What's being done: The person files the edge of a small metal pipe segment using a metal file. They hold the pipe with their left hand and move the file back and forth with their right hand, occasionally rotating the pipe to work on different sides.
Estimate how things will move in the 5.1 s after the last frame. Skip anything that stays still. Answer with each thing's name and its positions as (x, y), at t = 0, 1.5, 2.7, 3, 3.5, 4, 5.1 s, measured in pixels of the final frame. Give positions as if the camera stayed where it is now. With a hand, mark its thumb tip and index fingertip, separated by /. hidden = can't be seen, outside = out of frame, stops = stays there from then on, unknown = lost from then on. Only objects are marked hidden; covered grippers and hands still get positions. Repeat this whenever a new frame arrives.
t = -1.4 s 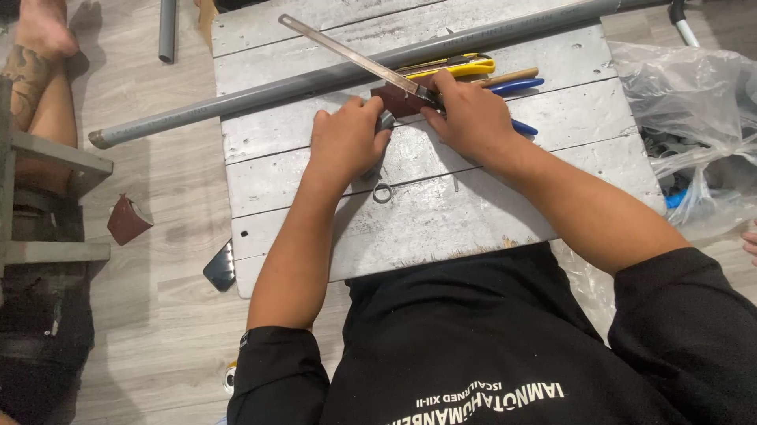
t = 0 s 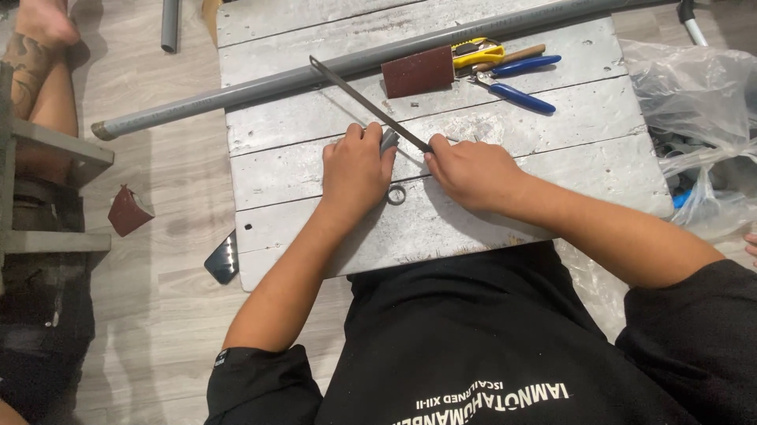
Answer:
long thin metal saw blade: (376, 109) (375, 114) (356, 106) (360, 103) (359, 103) (360, 102) (386, 123)
right hand: (429, 158)/(445, 165) (438, 172)/(447, 174) (429, 159)/(434, 162) (427, 162)/(435, 165) (421, 160)/(431, 162) (423, 160)/(428, 162) (448, 180)/(460, 183)

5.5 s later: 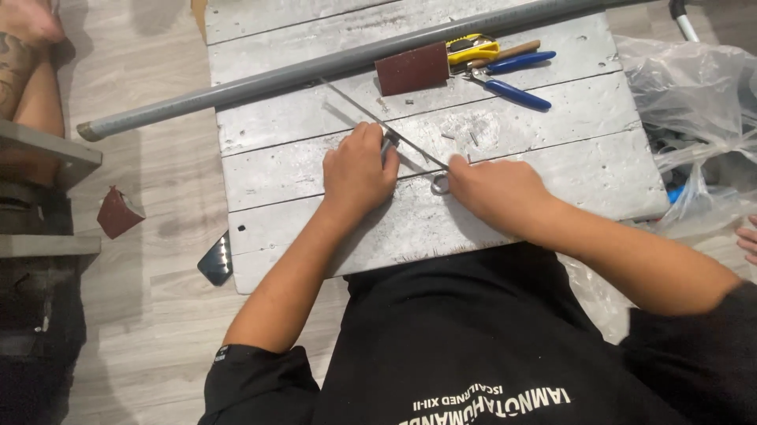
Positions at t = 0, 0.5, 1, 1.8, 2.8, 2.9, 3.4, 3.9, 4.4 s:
long thin metal saw blade: (389, 128) (396, 132) (399, 136) (378, 122) (391, 129) (408, 140) (390, 126) (405, 138) (389, 125)
small gray pipe ring: (441, 184) (441, 184) (441, 184) (469, 209) (450, 201) stops
right hand: (463, 185)/(471, 185) (464, 196)/(475, 191) (468, 195)/(477, 194) (444, 170)/(455, 169) (458, 172)/(476, 176) (483, 184)/(498, 188) (452, 175)/(469, 180) (469, 194)/(486, 199) (454, 175)/(469, 179)

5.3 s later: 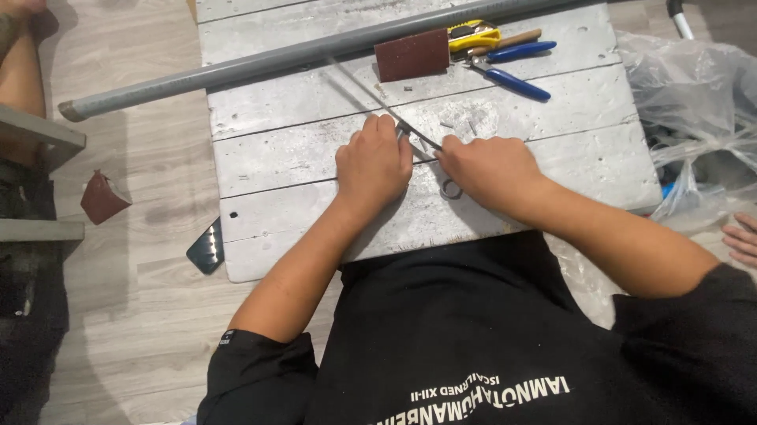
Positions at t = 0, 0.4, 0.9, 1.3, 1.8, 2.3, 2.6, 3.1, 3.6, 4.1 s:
long thin metal saw blade: (392, 110) (390, 110) (392, 111) (407, 124) (401, 117) (395, 117) (441, 147) (411, 118) (390, 89) (378, 83)
short gray pipe segment: (397, 138) (399, 137) (400, 137) (397, 138) (399, 137) (397, 138) (399, 136) (405, 141) (391, 124) (386, 124)
left hand: (403, 140)/(391, 137) (404, 141)/(393, 138) (404, 139)/(394, 137) (404, 141)/(393, 136) (404, 140)/(395, 136) (402, 138)/(392, 134) (404, 138)/(394, 137) (413, 139)/(399, 140) (398, 130)/(382, 122) (395, 125)/(383, 121)
right hand: (447, 160)/(464, 164) (448, 160)/(467, 162) (452, 161)/(467, 165) (471, 177)/(486, 178) (460, 170)/(477, 174) (456, 170)/(470, 171) (503, 203)/(520, 204) (461, 179)/(478, 181) (445, 150)/(469, 160) (447, 157)/(458, 153)

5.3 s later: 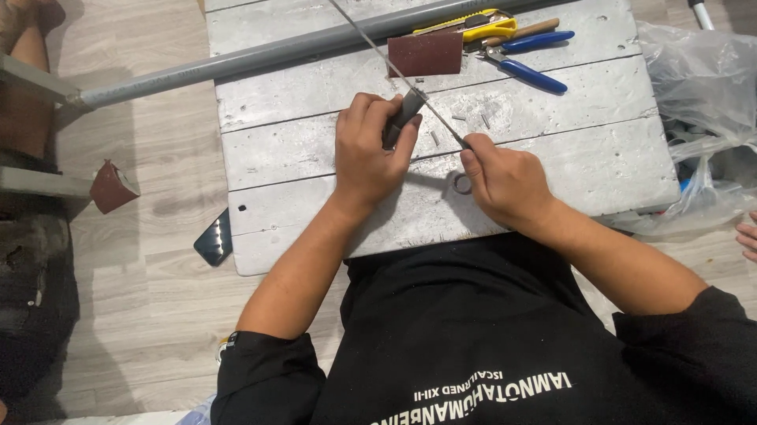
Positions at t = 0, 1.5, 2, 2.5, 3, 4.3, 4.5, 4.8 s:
long thin metal saw blade: (399, 73) (415, 115) (396, 99) (385, 89) (408, 109) (409, 110) (402, 104) (401, 102)
short gray pipe segment: (400, 120) (406, 143) (400, 137) (399, 136) (399, 133) (376, 114) stops
left hand: (418, 117)/(400, 111) (414, 147)/(402, 141) (408, 140)/(396, 135) (406, 141)/(394, 136) (404, 136)/(394, 131) (389, 115)/(371, 108) (389, 108)/(375, 107) (394, 118)/(374, 103)
right hand: (464, 155)/(468, 152) (474, 177)/(488, 184) (454, 166)/(470, 174) (439, 153)/(455, 161) (464, 174)/(476, 176) (469, 162)/(480, 171) (476, 157)/(484, 170) (469, 156)/(482, 166)

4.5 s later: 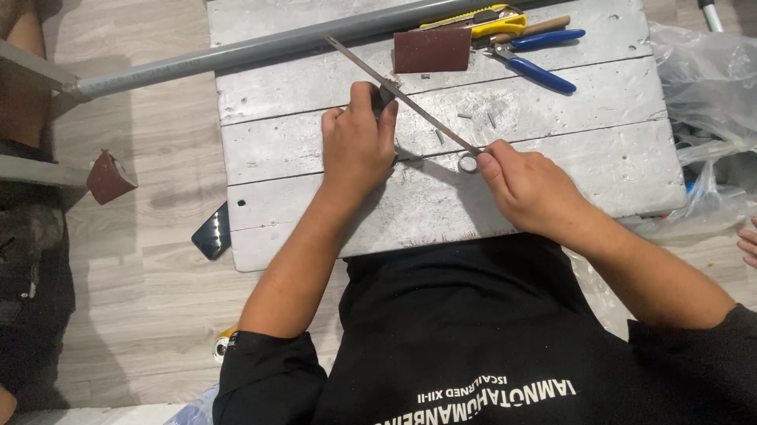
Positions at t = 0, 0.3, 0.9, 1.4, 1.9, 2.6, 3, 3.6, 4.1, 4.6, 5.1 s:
long thin metal saw blade: (408, 100) (406, 98) (402, 89) (411, 91) (397, 35) (355, 52) (355, 42) (356, 42) (356, 41) (356, 35) (359, 22)
short gray pipe segment: (381, 109) (382, 112) (400, 115) (408, 118) (394, 67) (390, 66) (385, 63) (387, 66) (385, 66) (381, 61) (377, 59)
left hand: (394, 105)/(380, 103) (399, 114)/(380, 99) (412, 117)/(397, 113) (422, 122)/(409, 113) (409, 62)/(406, 68) (403, 64)/(397, 60) (396, 66)/(394, 57) (394, 70)/(395, 63) (395, 69)/(395, 63) (394, 62)/(388, 63) (395, 52)/(376, 42)
right hand: (482, 157)/(489, 170) (476, 156)/(487, 167) (468, 144)/(489, 159) (471, 146)/(493, 166) (465, 91)/(478, 115) (439, 93)/(459, 99) (442, 86)/(456, 100) (442, 86)/(456, 101) (443, 85)/(456, 101) (443, 82)/(460, 99) (448, 75)/(468, 97)

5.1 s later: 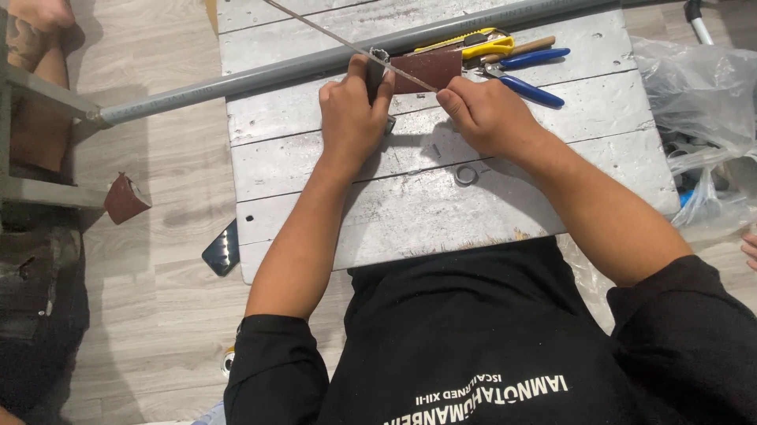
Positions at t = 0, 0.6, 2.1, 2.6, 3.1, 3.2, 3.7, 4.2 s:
long thin metal saw blade: (357, 48) (363, 48) (452, 38) (448, 36) (428, 35) (425, 38) (445, 57) (437, 66)
short gray pipe segment: (375, 81) (390, 81) (414, 100) (411, 94) (402, 84) (404, 82) (416, 89) (419, 103)
left hand: (391, 75)/(374, 66) (405, 77)/(392, 76) (419, 100)/(418, 84) (426, 96)/(418, 89) (412, 92)/(408, 64) (410, 93)/(408, 60) (423, 96)/(421, 64) (423, 114)/(426, 90)
right hand: (440, 94)/(461, 113) (444, 93)/(462, 108) (433, 95)/(439, 106) (439, 87)/(442, 101) (457, 78)/(439, 101) (454, 80)/(438, 103) (450, 81)/(439, 92) (440, 103)/(430, 87)

